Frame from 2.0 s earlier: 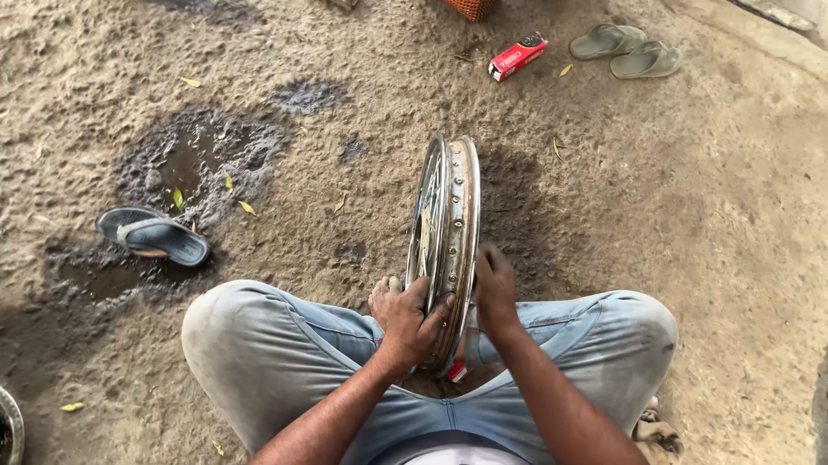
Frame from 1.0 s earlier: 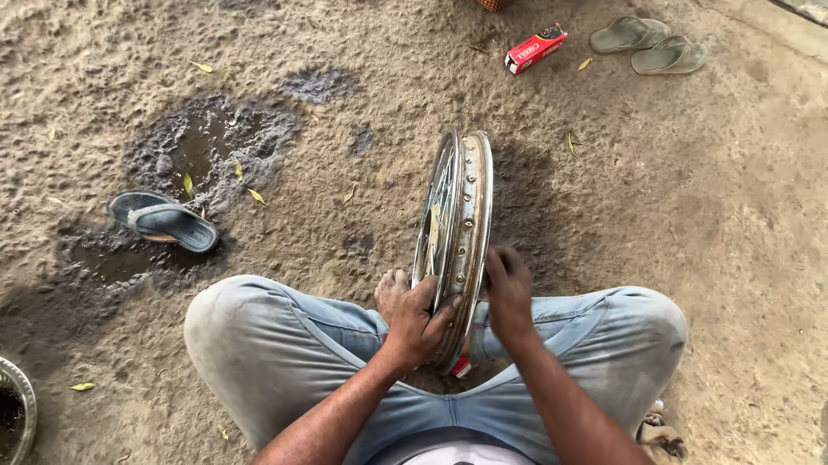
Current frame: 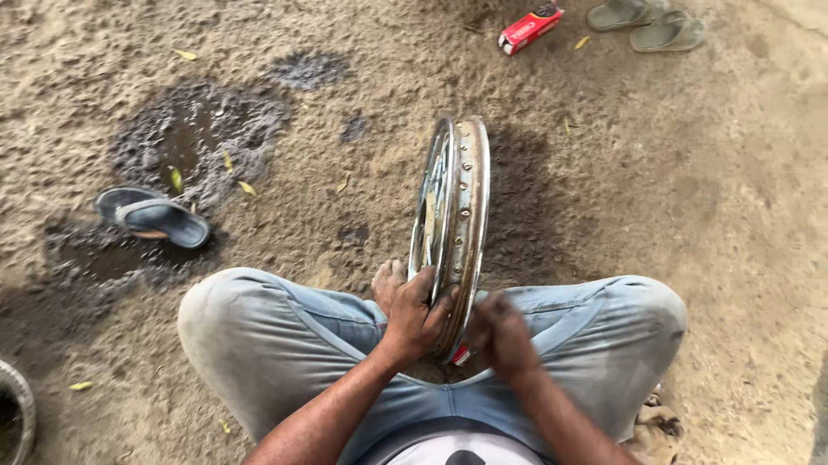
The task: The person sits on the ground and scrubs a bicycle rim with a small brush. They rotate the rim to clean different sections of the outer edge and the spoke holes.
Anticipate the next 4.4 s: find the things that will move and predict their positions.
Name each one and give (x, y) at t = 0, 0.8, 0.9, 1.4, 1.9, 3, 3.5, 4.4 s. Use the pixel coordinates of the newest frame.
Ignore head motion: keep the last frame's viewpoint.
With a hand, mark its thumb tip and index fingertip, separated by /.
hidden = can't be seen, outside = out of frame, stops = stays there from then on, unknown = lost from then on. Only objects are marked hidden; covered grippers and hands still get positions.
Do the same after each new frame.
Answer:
left hand: (459, 290)/(441, 284) (459, 282)/(444, 281) (458, 281)/(442, 279) (458, 287)/(435, 284) (456, 288)/(437, 289) (454, 272)/(444, 255) (454, 277)/(442, 265) (455, 281)/(454, 262)
right hand: (482, 297)/(482, 311) (475, 273)/(478, 277) (476, 256)/(477, 256) (470, 242)/(467, 231) (479, 295)/(485, 306) (455, 308)/(457, 288) (479, 290)/(471, 294) (473, 213)/(467, 222)

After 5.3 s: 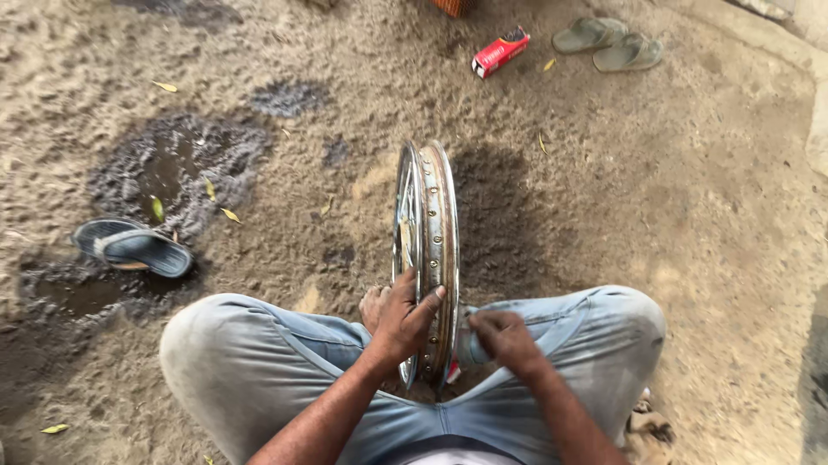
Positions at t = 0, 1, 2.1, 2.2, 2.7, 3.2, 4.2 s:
small thin brush: (466, 316) hidden (464, 287) (465, 285) (477, 282) (467, 280) (464, 283)
left hand: (441, 291)/(437, 279) (440, 284)/(433, 279) (440, 291)/(417, 267) (437, 301)/(416, 273) (436, 309)/(418, 278) (438, 310)/(422, 284) (434, 310)/(421, 305)
right hand: (470, 317)/(480, 340) (485, 267)/(489, 294) (465, 285)/(463, 291) (467, 285)/(468, 288) (486, 280)/(486, 278) (468, 286)/(469, 281) (450, 295)/(472, 280)

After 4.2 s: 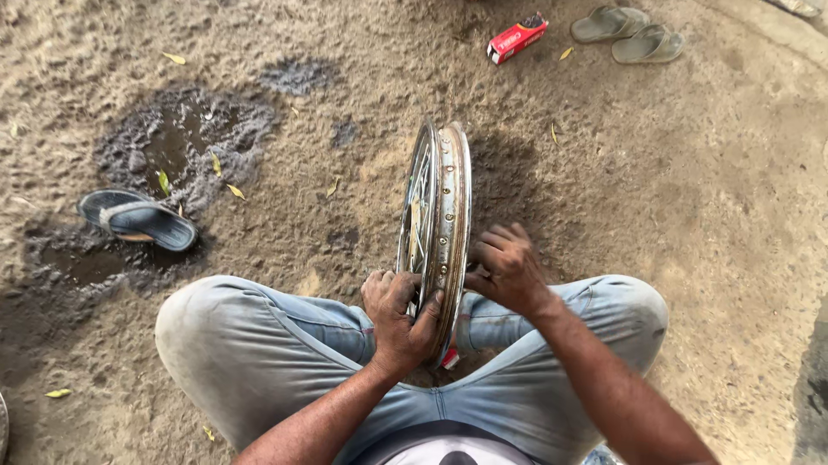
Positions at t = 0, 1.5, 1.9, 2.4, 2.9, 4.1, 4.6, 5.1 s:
small thin brush: (470, 270) (462, 290) (468, 294) (472, 292) hidden (460, 303) hidden hidden
left hand: (438, 295)/(426, 290) (435, 305)/(428, 284) (433, 313)/(421, 278) (437, 317)/(428, 289) (437, 319)/(433, 305) (434, 312)/(424, 305) (439, 278)/(437, 277) (446, 286)/(427, 276)
right hand: (454, 282)/(477, 267) (461, 295)/(461, 290) (458, 299)/(458, 291) (469, 302)/(466, 287) (446, 334)/(442, 322) (464, 312)/(466, 302) (461, 289)/(465, 298) (462, 284)/(468, 293)

